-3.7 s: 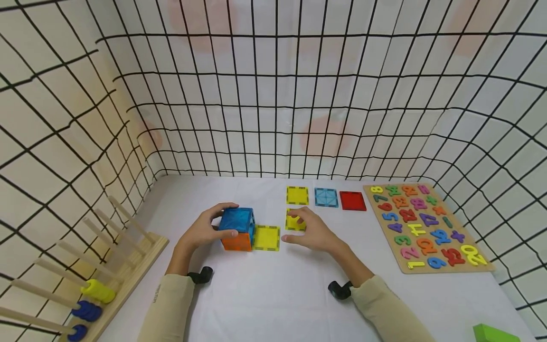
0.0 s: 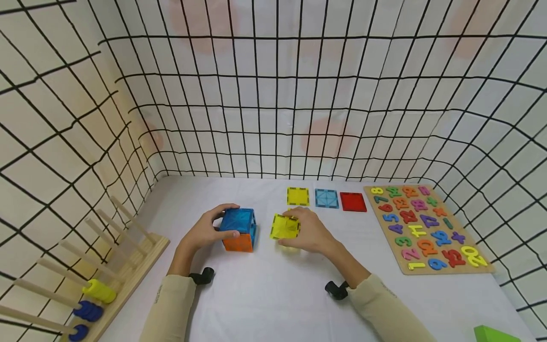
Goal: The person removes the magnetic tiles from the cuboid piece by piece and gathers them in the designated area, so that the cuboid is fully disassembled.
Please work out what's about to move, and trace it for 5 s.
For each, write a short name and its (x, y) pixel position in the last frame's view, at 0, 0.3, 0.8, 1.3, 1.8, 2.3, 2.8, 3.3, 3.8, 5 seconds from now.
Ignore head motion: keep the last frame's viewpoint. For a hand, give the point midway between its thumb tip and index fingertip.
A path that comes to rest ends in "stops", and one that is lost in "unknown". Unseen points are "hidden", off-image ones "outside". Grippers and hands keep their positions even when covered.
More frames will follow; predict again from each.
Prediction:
yellow magnetic tile: (285, 227) (296, 222) (323, 218) (332, 221) stops
right hand: (284, 228) (296, 223) (322, 218) (331, 222) (330, 223) (319, 216) (289, 216) (268, 217) (261, 218) (255, 220)

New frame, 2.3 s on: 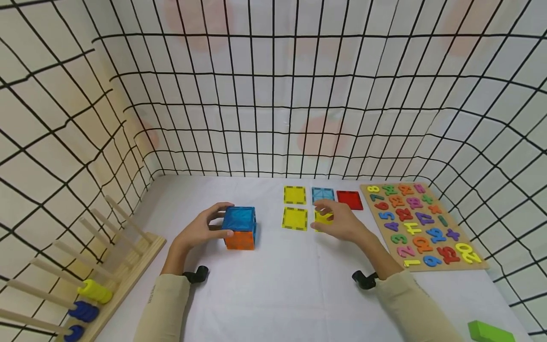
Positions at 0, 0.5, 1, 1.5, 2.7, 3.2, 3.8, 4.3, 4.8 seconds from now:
blue magnetic tile: (238, 219) (242, 218) (242, 218) (241, 218) (242, 218) (243, 219) (250, 215) (280, 213) (315, 210)
right hand: (316, 214) (286, 214) (265, 216) (258, 216) (252, 219) (253, 219) (259, 217) (287, 215) (322, 212)

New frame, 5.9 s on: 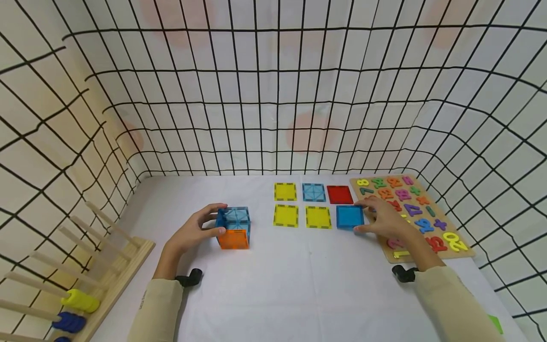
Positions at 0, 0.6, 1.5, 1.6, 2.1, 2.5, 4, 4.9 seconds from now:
orange magnetic tile: (232, 239) (233, 240) (237, 238) (237, 238) (237, 237) (237, 237) (237, 238) (257, 238)
right hand: (356, 215) (354, 219) (310, 217) (301, 218) (263, 227) (255, 229) (244, 233) (263, 232)

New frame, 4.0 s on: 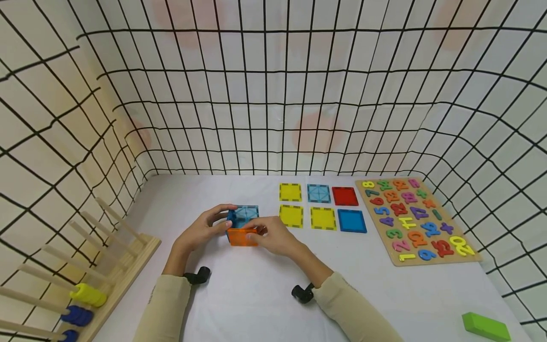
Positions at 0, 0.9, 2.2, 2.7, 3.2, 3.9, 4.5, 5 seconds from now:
orange magnetic tile: (243, 237) (262, 237) (291, 248) stops
right hand: (249, 233) (268, 231) (299, 238) (299, 240) (298, 231) (277, 214) (259, 212) (254, 211)

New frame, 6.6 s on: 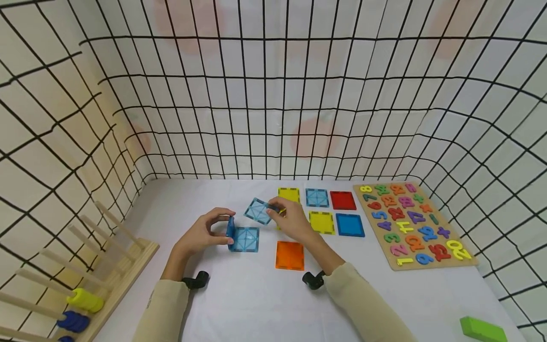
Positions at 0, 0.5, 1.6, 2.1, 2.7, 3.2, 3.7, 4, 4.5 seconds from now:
light blue patterned magnetic tile: (260, 211) (283, 215) (326, 234) (330, 245) (327, 253) stops
right hand: (271, 208) (294, 209) (338, 228) (341, 238) (338, 248) (339, 241) (327, 223) (311, 219) (280, 220)

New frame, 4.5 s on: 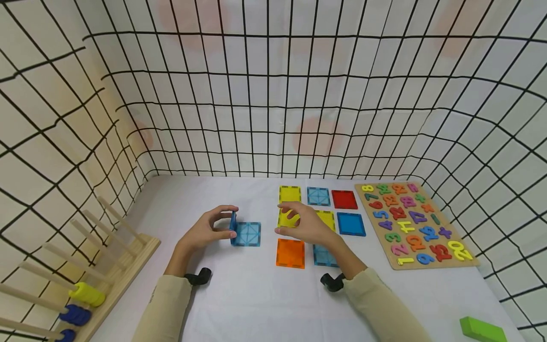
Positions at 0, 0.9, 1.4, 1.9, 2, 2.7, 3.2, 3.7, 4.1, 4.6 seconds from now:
light blue patterned magnetic tile: (248, 234) (247, 234) (248, 233) (248, 233) (248, 234) (247, 236) (250, 233) (257, 225) (271, 221) (309, 224)
right hand: (281, 218) (258, 225) (252, 227) (249, 232) (249, 233) (250, 236) (252, 234) (258, 227) (273, 221) (310, 225)

